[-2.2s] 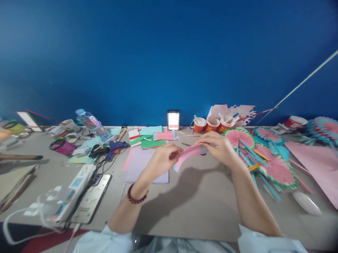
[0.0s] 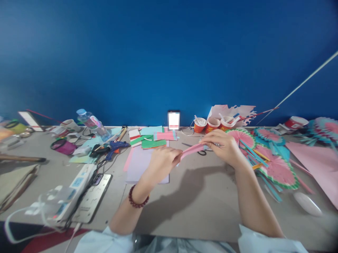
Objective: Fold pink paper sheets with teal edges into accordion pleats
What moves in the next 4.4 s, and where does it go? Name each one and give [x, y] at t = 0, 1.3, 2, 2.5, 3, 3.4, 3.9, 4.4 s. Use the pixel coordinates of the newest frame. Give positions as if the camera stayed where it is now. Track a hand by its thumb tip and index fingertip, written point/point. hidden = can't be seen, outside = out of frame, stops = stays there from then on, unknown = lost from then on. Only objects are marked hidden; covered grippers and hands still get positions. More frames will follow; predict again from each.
pink paper sheet with teal edges: [192, 150] [193, 154] [192, 147] [191, 152] [186, 160] stops
left hand: [178, 154]/[178, 161] [178, 154]/[186, 144] [176, 150]/[183, 147] [174, 146]/[177, 144] [172, 153]/[176, 153] [172, 151]/[176, 153] [177, 160]/[177, 154] [182, 162]/[180, 152]
right hand: [205, 141]/[199, 143] [208, 140]/[203, 142] [207, 141]/[201, 141] [207, 141]/[204, 140] [194, 150]/[193, 151] [193, 149]/[191, 151] [193, 157]/[190, 151] [192, 159]/[191, 152]

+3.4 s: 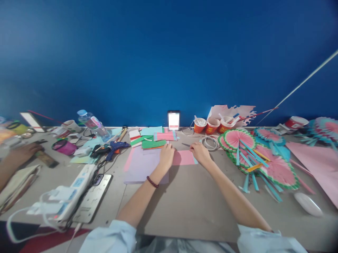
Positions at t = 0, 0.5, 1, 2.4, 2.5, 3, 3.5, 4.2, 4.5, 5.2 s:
left hand: [172, 151]/[175, 153] [177, 160]/[177, 154] [182, 162]/[179, 152] [182, 161]/[181, 151] [183, 161]/[181, 152] [183, 160]/[181, 151] [183, 161]/[181, 151] [181, 162]/[180, 152] stops
right hand: [192, 149]/[190, 151] [193, 157]/[190, 151] [192, 159]/[191, 152] [186, 159]/[183, 151] [186, 160]/[183, 151] [187, 160]/[182, 151] [187, 160]/[184, 151] [186, 160]/[185, 151] stops

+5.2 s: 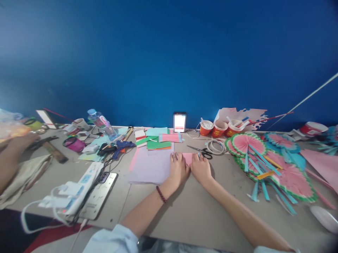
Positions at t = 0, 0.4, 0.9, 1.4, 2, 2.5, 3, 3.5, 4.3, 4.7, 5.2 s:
pink paper sheet with teal edges: [188, 159] [188, 158] [188, 159] [188, 159] [190, 162] [191, 164] [190, 151] [187, 154] [192, 158] [191, 155] [188, 149]
left hand: [185, 164]/[183, 155] [187, 163]/[185, 154] [186, 163]/[184, 154] [185, 164]/[183, 156] [176, 159]/[182, 155] [181, 157]/[183, 157] [178, 154]/[177, 147] [192, 166]/[191, 156] [190, 167]/[195, 164] [183, 160]/[187, 160] [183, 159]/[186, 158]
right hand: [194, 163]/[193, 154] [192, 162]/[188, 154] [193, 163]/[190, 154] [194, 162]/[192, 154] [198, 156]/[195, 154] [200, 156]/[198, 158] [204, 150]/[200, 151] [190, 159]/[189, 157] [204, 157]/[195, 150] [204, 154]/[200, 153] [202, 154]/[199, 154]

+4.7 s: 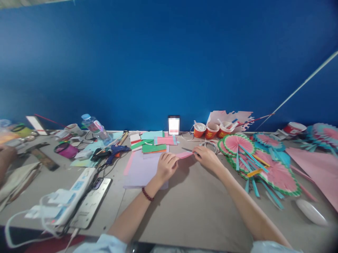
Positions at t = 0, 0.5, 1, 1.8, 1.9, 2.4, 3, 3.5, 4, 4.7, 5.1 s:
pink paper sheet with teal edges: [184, 155] [181, 150] [182, 156] [183, 157] [183, 157] [187, 156] [188, 165] [187, 164] [185, 161] stops
left hand: [176, 161]/[179, 160] [176, 160]/[180, 159] [179, 163]/[181, 163] [180, 162]/[181, 162] [180, 162]/[181, 162] [180, 161]/[182, 157] [190, 153]/[193, 154] [187, 151]/[190, 149] [186, 151]/[188, 149] stops
right hand: [196, 154]/[192, 154] [194, 154]/[191, 155] [193, 160]/[191, 161] [192, 160]/[190, 162] [192, 162]/[190, 161] [194, 155]/[191, 154] [193, 150]/[191, 143] [190, 145]/[190, 142] [189, 147]/[190, 144] [187, 147]/[188, 145] [187, 147]/[187, 145]

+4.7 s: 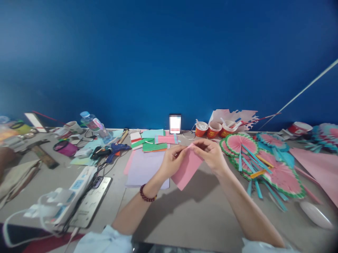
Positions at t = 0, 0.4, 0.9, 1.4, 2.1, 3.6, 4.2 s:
pink paper sheet with teal edges: [187, 167] [187, 165] [191, 161] [191, 160] [191, 160] [185, 160] [187, 159]
left hand: [188, 149]/[192, 151] [188, 150]/[192, 150] [186, 153]/[193, 148] [186, 154]/[195, 148] [189, 152]/[191, 147] [186, 153]/[188, 153] [191, 157]/[191, 147]
right hand: [191, 148]/[192, 146] [191, 149]/[191, 146] [192, 153]/[189, 149] [193, 154]/[189, 152] [196, 146]/[195, 146] [198, 148]/[196, 147] [197, 150]/[196, 151]

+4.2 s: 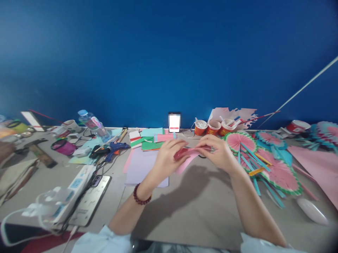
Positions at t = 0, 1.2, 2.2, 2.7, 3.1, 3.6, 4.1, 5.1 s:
pink paper sheet with teal edges: [186, 157] [189, 151] [188, 162] [188, 162] [183, 157] [183, 140] [183, 148] [185, 156]
left hand: [190, 155]/[190, 145] [180, 150]/[179, 146] [176, 148]/[179, 141] [176, 142]/[177, 139] [180, 146]/[181, 145] [183, 157]/[179, 150] [174, 149]/[177, 151] [174, 161]/[182, 161]
right hand: [197, 148]/[195, 149] [201, 145]/[201, 147] [191, 155]/[187, 148] [188, 152]/[185, 149] [187, 148]/[181, 147] [187, 148]/[183, 146] [190, 147]/[187, 146] [194, 159]/[190, 160]

